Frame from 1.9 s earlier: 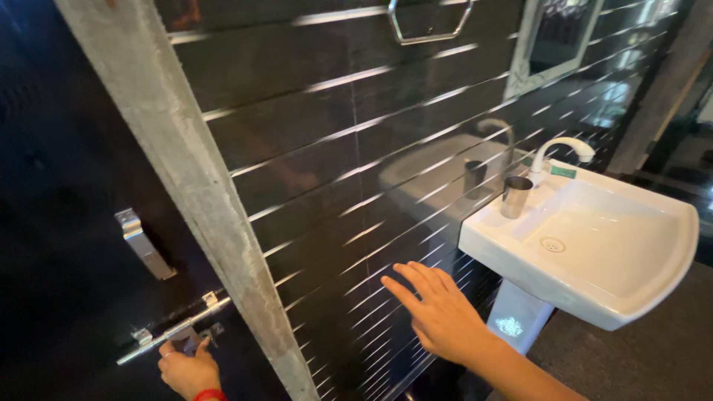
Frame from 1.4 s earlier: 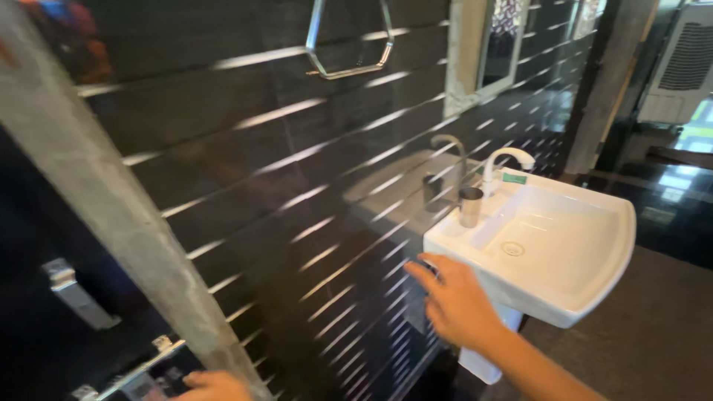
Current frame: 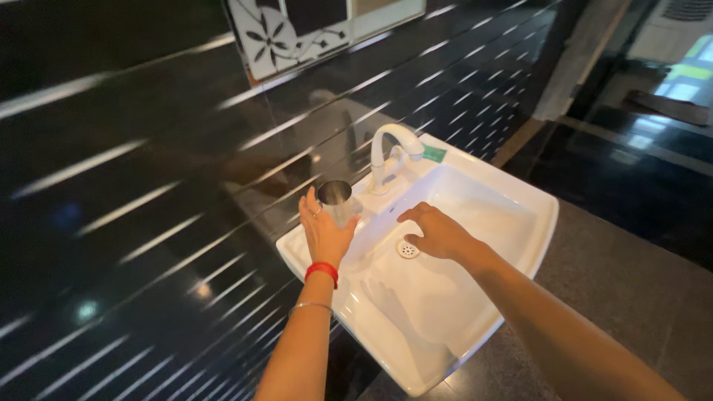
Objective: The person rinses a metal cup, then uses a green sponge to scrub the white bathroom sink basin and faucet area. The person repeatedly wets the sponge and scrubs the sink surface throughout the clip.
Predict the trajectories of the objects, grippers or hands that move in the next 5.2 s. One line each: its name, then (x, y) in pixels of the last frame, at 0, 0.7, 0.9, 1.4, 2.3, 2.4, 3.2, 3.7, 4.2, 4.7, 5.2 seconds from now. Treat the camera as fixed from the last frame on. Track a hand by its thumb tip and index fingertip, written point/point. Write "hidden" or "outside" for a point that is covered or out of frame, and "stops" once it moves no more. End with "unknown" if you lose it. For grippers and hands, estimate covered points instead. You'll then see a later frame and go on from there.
stainless steel cup: (336, 203) (347, 193) (368, 192) (380, 189) (378, 183) (377, 183) (376, 195) (356, 201) (376, 204) (366, 213) (342, 223)
left hand: (358, 217)/(310, 188) (371, 193)/(332, 183) (388, 194)/(352, 178) (401, 192)/(365, 178) (368, 214)/(346, 202) (371, 213)/(351, 196) (354, 235)/(335, 215) (349, 225)/(337, 203) (347, 246)/(355, 225) (329, 247)/(305, 228) (330, 247)/(311, 219)
right hand: (410, 238)/(403, 220) (408, 217)/(389, 193) (396, 219)/(383, 177) (390, 207)/(382, 173) (387, 200)/(375, 156) (387, 199)/(374, 155) (383, 213)/(377, 178) (369, 216)/(353, 182) (377, 224)/(377, 185) (377, 229)/(360, 192) (357, 237)/(334, 201)

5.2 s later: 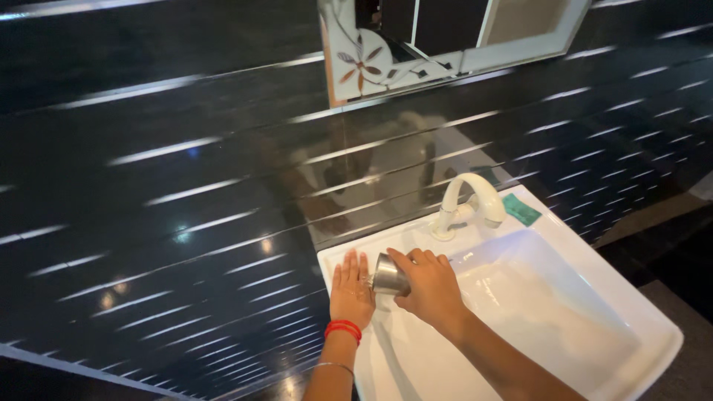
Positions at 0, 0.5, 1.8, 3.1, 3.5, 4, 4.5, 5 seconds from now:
stainless steel cup: (391, 276) (452, 306) (487, 321) (474, 249) (477, 248) (484, 256) stops
left hand: (371, 290)/(363, 254) (376, 317)/(383, 298) (430, 309)/(426, 306) (491, 269)/(461, 244) (495, 267)/(465, 244) (499, 274)/(474, 245) stops
right hand: (401, 300)/(390, 252) (453, 338)/(456, 284) (467, 327)/(496, 295) (480, 222)/(474, 207) (504, 230)/(476, 203) (507, 241)/(474, 210) (507, 239)/(476, 203) (511, 240)/(481, 203)

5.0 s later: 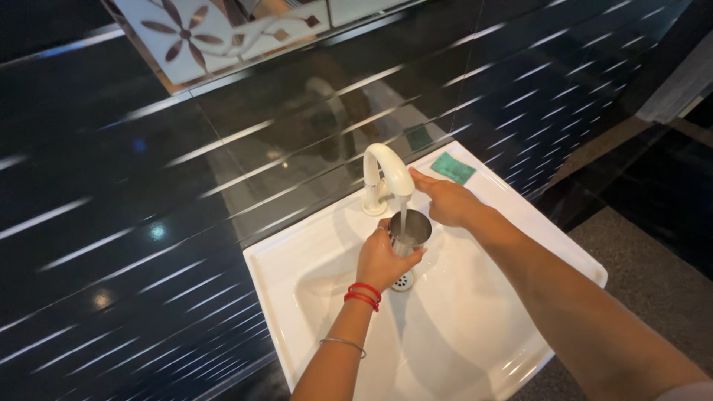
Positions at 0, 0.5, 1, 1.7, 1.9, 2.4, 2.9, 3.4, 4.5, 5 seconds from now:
stainless steel cup: (409, 233) (407, 232) (406, 234) (406, 235) (406, 233) (408, 236) (407, 237) (403, 236) (391, 270) (383, 370)
cream faucet handle: hidden hidden hidden hidden hidden (420, 193) (418, 182) (416, 181) (393, 190) (393, 190)
left hand: (424, 251)/(402, 226) (424, 249)/(396, 223) (424, 251)/(397, 225) (423, 252)/(397, 225) (424, 250)/(397, 224) (425, 253)/(396, 229) (425, 253)/(398, 230) (421, 252)/(394, 226) (404, 290)/(385, 258) (350, 367)/(336, 321)
right hand: (443, 207)/(409, 170) (440, 209)/(408, 174) (438, 208)/(407, 172) (417, 209)/(405, 173) (419, 211)/(407, 175) (414, 202)/(404, 175) (412, 196)/(403, 171) (413, 193)/(403, 172) (389, 310)/(402, 261) outside/(397, 343)

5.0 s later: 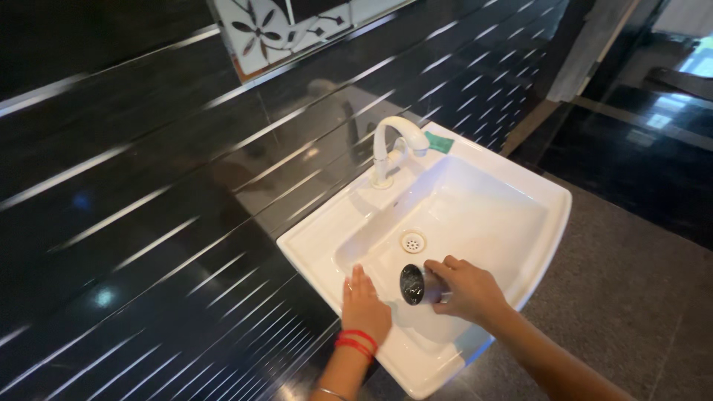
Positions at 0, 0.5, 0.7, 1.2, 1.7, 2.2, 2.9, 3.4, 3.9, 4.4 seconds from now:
stainless steel cup: (422, 285) (442, 272) (460, 265) (456, 303) (492, 286) (499, 297) (504, 313) (541, 286) (529, 281) (526, 245)
left hand: (388, 307)/(366, 276) (388, 313)/(374, 307) (428, 325)/(417, 316) (408, 326)/(392, 325) (425, 336)/(418, 334) (461, 338)/(451, 305) (464, 342)/(467, 320) (477, 308)/(479, 284) (464, 292)/(460, 278) (484, 279)/(485, 262)
right hand: (438, 305)/(427, 263) (446, 304)/(447, 261) (456, 293)/(462, 247) (478, 327)/(457, 279) (491, 320)/(498, 274) (502, 325)/(510, 278) (518, 341)/(509, 286) (537, 319)/(550, 273) (535, 309)/(541, 262) (536, 272)/(533, 227)

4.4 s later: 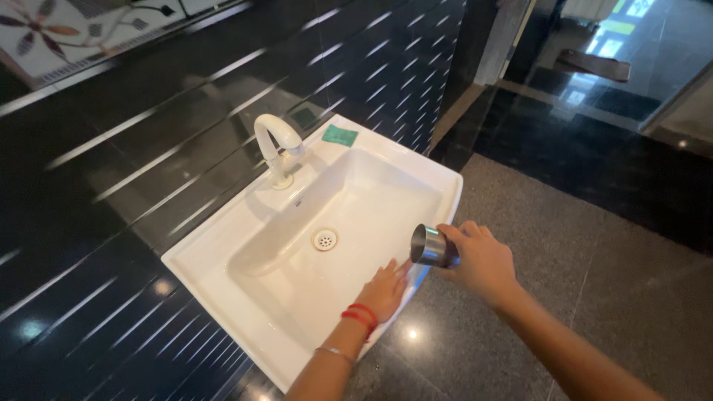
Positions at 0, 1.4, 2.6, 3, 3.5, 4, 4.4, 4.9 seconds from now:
stainless steel cup: (433, 247) (425, 245) (437, 224) (461, 205) (475, 183) (461, 160) (437, 143) (421, 132)
left hand: (404, 281)/(408, 261) (360, 261)/(361, 262) (426, 259)/(418, 243) (439, 232)/(428, 208) (453, 206)/(428, 190) (428, 171)/(403, 155) (410, 160)/(386, 146) (404, 165)/(390, 153)
right hand: (444, 275)/(439, 227) (440, 269)/(424, 220) (443, 250)/(445, 205) (477, 226)/(462, 184) (485, 204)/(482, 166) (472, 180)/(465, 143) (445, 164)/(444, 129) (428, 154)/(428, 119)

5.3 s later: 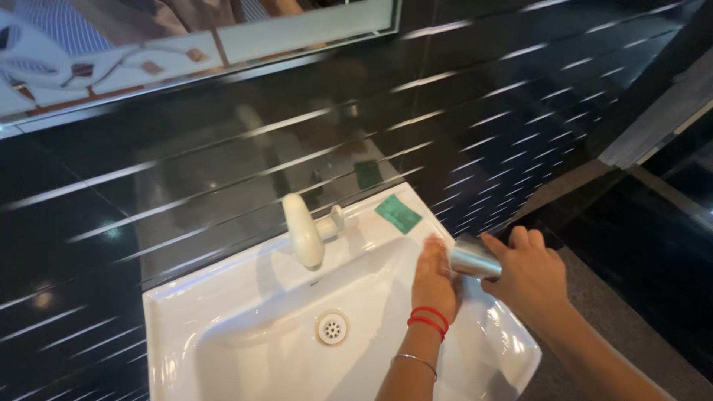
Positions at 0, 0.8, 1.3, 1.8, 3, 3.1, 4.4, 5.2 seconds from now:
stainless steel cup: (475, 260) (377, 269) (329, 282) (325, 286) (398, 288) (403, 284) (345, 288) (345, 281)
cream faucet handle: (336, 221) (336, 221) (348, 213) (350, 241) stops
left hand: (460, 268)/(442, 243) (371, 296)/(356, 249) (353, 299)/(321, 272) (353, 298)/(317, 274) (322, 284)/(332, 281) (326, 282)/(337, 280) (299, 291)/(305, 284) (309, 272)/(311, 264)
right hand: (489, 286)/(485, 233) (369, 292)/(381, 249) (348, 217)/(344, 194) (362, 243)/(348, 230) (391, 278)/(391, 291) (396, 274)/(394, 289) (340, 322)/(351, 273) (340, 316)/(352, 265)

